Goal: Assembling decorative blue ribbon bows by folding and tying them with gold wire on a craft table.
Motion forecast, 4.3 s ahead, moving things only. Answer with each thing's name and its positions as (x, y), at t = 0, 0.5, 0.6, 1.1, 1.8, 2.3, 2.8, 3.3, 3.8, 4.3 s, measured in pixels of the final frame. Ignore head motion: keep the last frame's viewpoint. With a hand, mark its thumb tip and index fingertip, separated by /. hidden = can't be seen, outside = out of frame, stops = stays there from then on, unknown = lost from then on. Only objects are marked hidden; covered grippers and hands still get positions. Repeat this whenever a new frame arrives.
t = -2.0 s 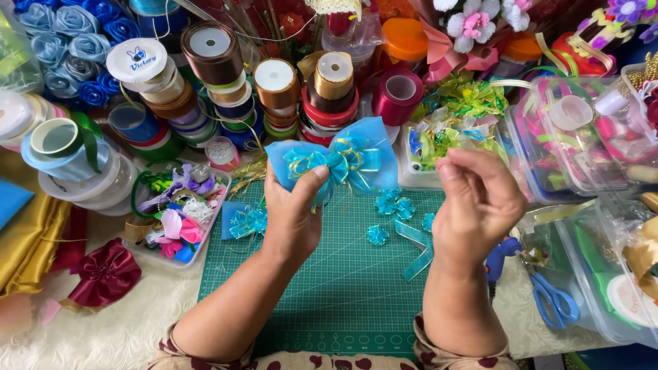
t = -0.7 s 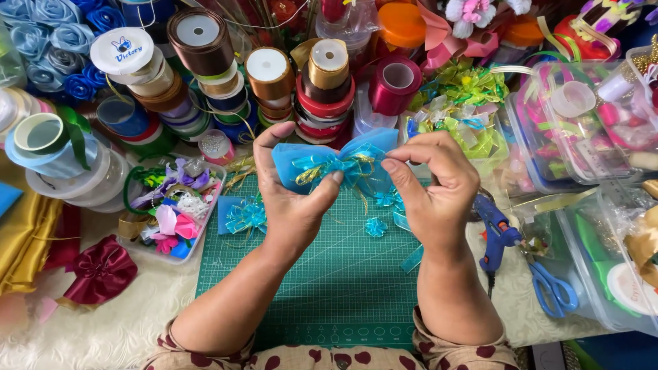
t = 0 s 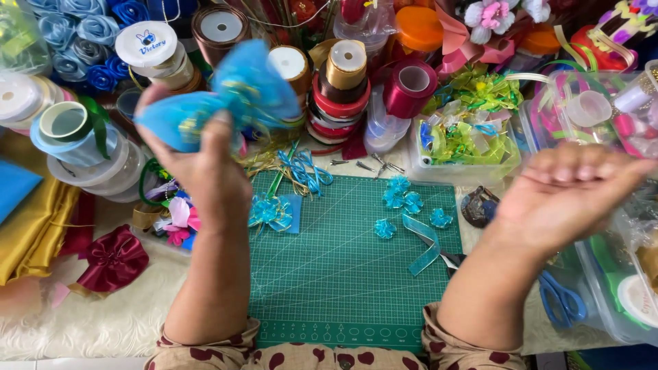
large blue ribbon bow with gold trim: (223, 104) (261, 114) (261, 113) (269, 113) (365, 168) (382, 189) (380, 198) (381, 202) (381, 196) (376, 193)
left hand: (224, 121)/(166, 92) (257, 122)/(206, 90) (259, 122)/(209, 90) (266, 123)/(220, 91) (367, 179)/(327, 124) (366, 210)/(342, 135) (377, 216)/(340, 142) (366, 204)/(346, 158) (368, 204)/(344, 154) (374, 217)/(347, 136)
right hand: (644, 170)/(594, 180) (396, 159)/(400, 142) (392, 158)/(393, 138) (380, 167)/(383, 151) (378, 196)/(382, 131) (380, 203)/(384, 171) (392, 207)/(386, 177) (388, 203)/(386, 183) (380, 199)/(382, 182) (375, 205)/(375, 181)

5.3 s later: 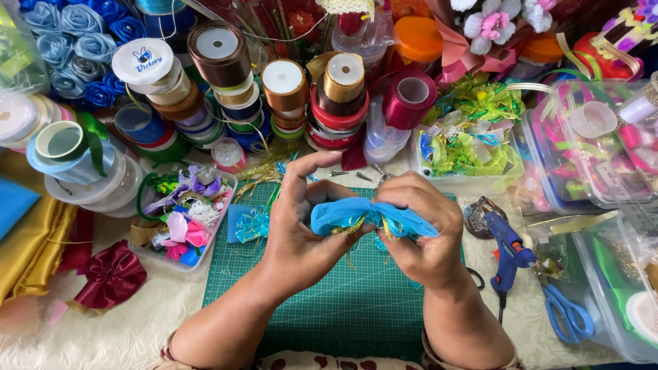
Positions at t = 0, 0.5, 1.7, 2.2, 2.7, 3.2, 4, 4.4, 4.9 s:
large blue ribbon bow with gold trim: (371, 216) (361, 187) (357, 193) (355, 183) (342, 182) (357, 191) (360, 191) (350, 184) (344, 179)
left hand: (376, 226)/(339, 160) (366, 214)/(329, 134) (357, 202)/(332, 143) (351, 191)/(325, 143) (357, 189)/(306, 127) (361, 201)/(313, 128) (367, 210)/(324, 131) (358, 196)/(312, 130) (356, 189)/(307, 129)
right hand: (377, 217)/(374, 205) (359, 195)/(363, 178) (366, 199)/(369, 188) (361, 182)/(365, 173) (379, 181)/(384, 174) (383, 175)/(390, 178) (395, 182)/(396, 185) (397, 175)/(402, 175) (381, 195)/(390, 192)

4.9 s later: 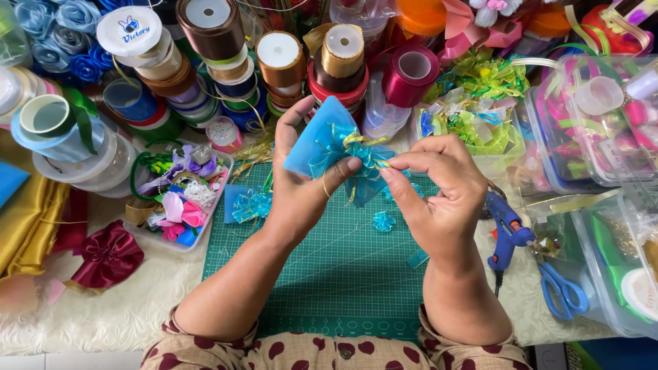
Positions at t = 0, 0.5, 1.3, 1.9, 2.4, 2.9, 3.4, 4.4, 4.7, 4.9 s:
large blue ribbon bow with gold trim: (343, 150) (356, 162) (358, 167) (363, 175) (365, 170) (367, 188) (370, 190) (371, 169) (369, 174) (368, 188)
left hand: (356, 161)/(306, 98) (367, 178)/(327, 107) (369, 179)/(332, 108) (377, 187)/(338, 108) (383, 203)/(332, 105) (372, 186)/(364, 178) (362, 176)/(353, 176) (345, 170)/(349, 166) (352, 181)/(330, 114) (374, 215)/(332, 98)
right hand: (381, 166)/(392, 163) (408, 136)/(405, 146) (404, 147)/(405, 150) (388, 157)/(389, 160) (391, 161)/(397, 162) (384, 172)/(390, 176) (382, 172)/(397, 178) (411, 148)/(423, 150) (406, 151)/(418, 153) (392, 163)/(398, 166)

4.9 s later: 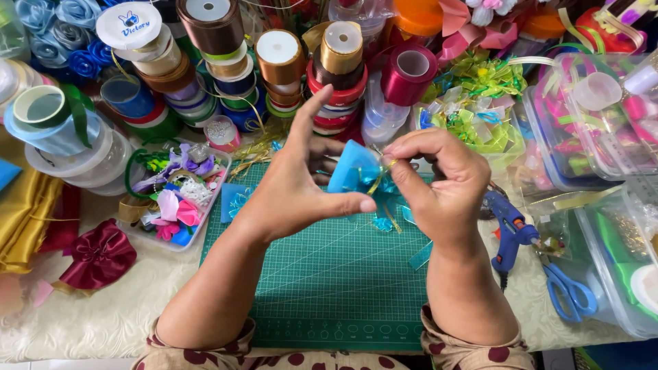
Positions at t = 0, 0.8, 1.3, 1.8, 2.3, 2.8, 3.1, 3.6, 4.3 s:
large blue ribbon bow with gold trim: (366, 177) (368, 175) (371, 175) (371, 165) (367, 160) (361, 156) stops
left hand: (372, 202)/(329, 87) (383, 177)/(340, 94) (392, 194)/(342, 92) (383, 174)/(328, 86) (379, 170)/(319, 78) (377, 172)/(311, 76) (376, 172)/(315, 75) (371, 168)/(313, 75) (377, 169)/(368, 164)
right hand: (390, 152)/(396, 155) (384, 168)/(391, 150) (405, 147)/(405, 157) (425, 141)/(419, 141) (401, 159)/(408, 159) (388, 175)/(399, 172) (390, 181)/(396, 175) (393, 161)/(387, 168) (383, 154)/(375, 160)

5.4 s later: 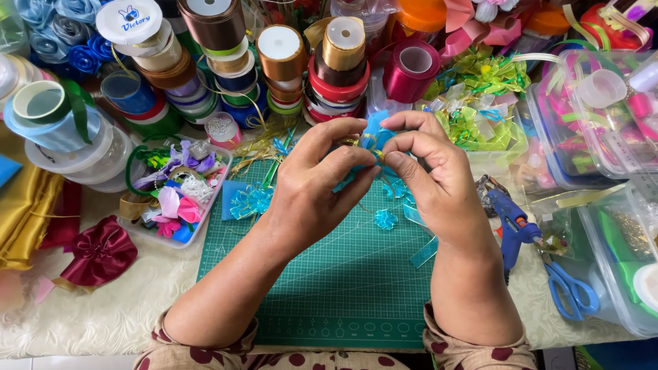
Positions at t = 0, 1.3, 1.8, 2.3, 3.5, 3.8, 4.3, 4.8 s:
left hand: (374, 163)/(368, 159) (376, 156)/(367, 160) (366, 156)/(364, 156) (363, 156)/(362, 160) (324, 128)/(299, 81) (374, 162)/(323, 114) (370, 173)/(312, 85) (365, 178)/(292, 82)
right hand: (390, 150)/(383, 159) (384, 142)/(381, 150) (378, 141)/(375, 149) (376, 143)/(372, 149) (393, 131)/(394, 134) (396, 126)/(396, 130) (389, 171)/(397, 164) (404, 183)/(409, 176)

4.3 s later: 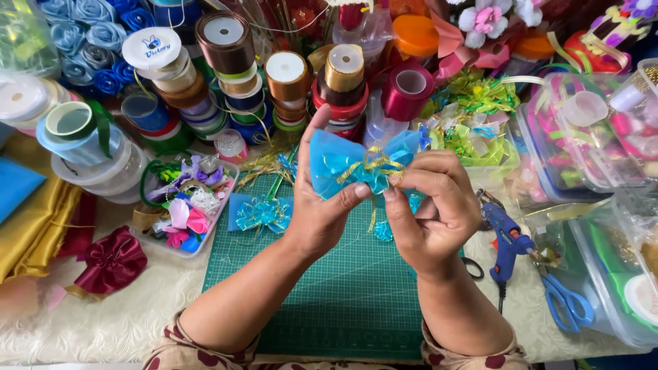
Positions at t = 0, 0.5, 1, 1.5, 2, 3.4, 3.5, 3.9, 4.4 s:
large blue ribbon bow with gold trim: (364, 166) (361, 177) (360, 170) (376, 189) (351, 153) (357, 151) (355, 150) (348, 150) (350, 153)
left hand: (369, 185)/(316, 106) (364, 189)/(298, 103) (362, 179)/(296, 99) (384, 202)/(349, 113) (361, 166)/(317, 104) (326, 151)/(348, 175) (322, 151)/(341, 175) (315, 137)/(350, 140) (358, 157)/(335, 124)
right hand: (385, 183)/(393, 177) (399, 194)/(404, 188) (416, 181)/(417, 180) (407, 161)/(403, 163) (376, 174)/(379, 162) (378, 151)/(375, 160) (374, 153)/(369, 161) (364, 158)/(357, 159) (421, 154)/(419, 151)

